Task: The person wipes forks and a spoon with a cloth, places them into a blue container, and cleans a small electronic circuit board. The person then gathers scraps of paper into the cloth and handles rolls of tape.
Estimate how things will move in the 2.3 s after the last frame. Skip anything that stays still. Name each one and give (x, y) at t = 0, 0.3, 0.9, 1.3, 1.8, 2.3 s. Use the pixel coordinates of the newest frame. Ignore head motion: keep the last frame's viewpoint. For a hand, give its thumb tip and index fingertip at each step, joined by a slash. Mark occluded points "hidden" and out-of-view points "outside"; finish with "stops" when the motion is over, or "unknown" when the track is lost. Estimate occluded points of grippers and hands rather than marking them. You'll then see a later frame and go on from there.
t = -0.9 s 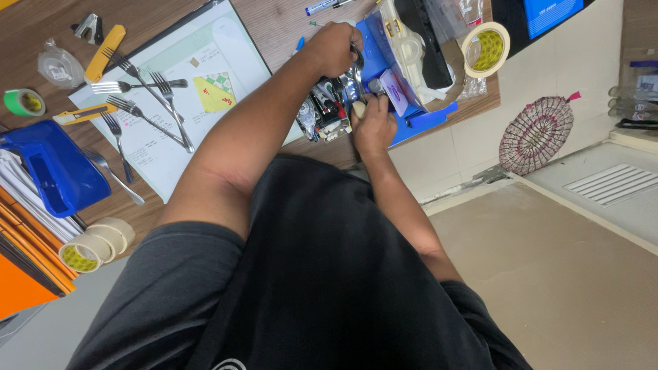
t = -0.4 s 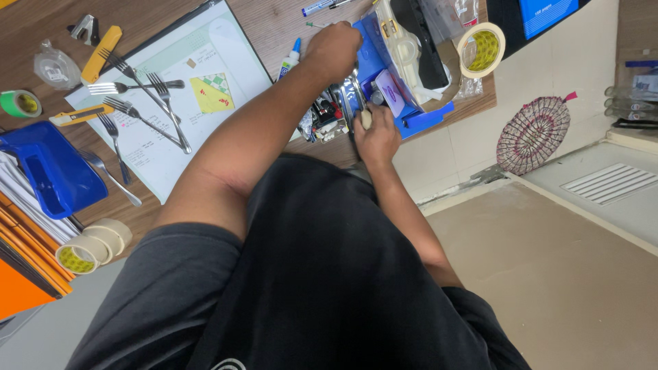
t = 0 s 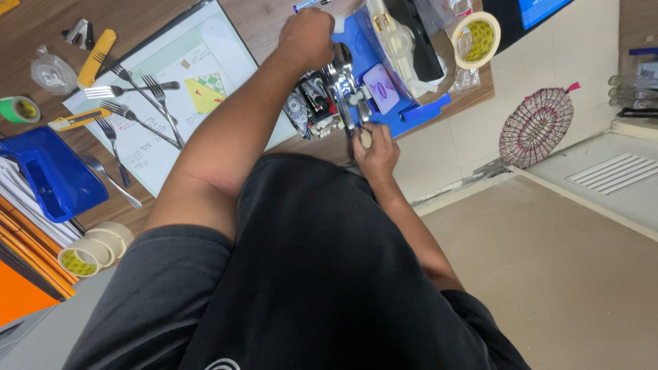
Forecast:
stamp with beige wooden knob: (365, 139) (354, 137) (387, 132) (396, 119) (404, 118) (404, 115)
left hand: (325, 47)/(325, 38) (322, 60)/(316, 49) (315, 44)/(317, 44) (321, 43)/(321, 44) (323, 53)/(323, 49) (358, 99)/(360, 91)
right hand: (357, 128)/(366, 123) (345, 133)/(353, 128) (374, 122)/(384, 119) (385, 111)/(396, 100) (391, 104)/(401, 102) (390, 104)/(399, 100)

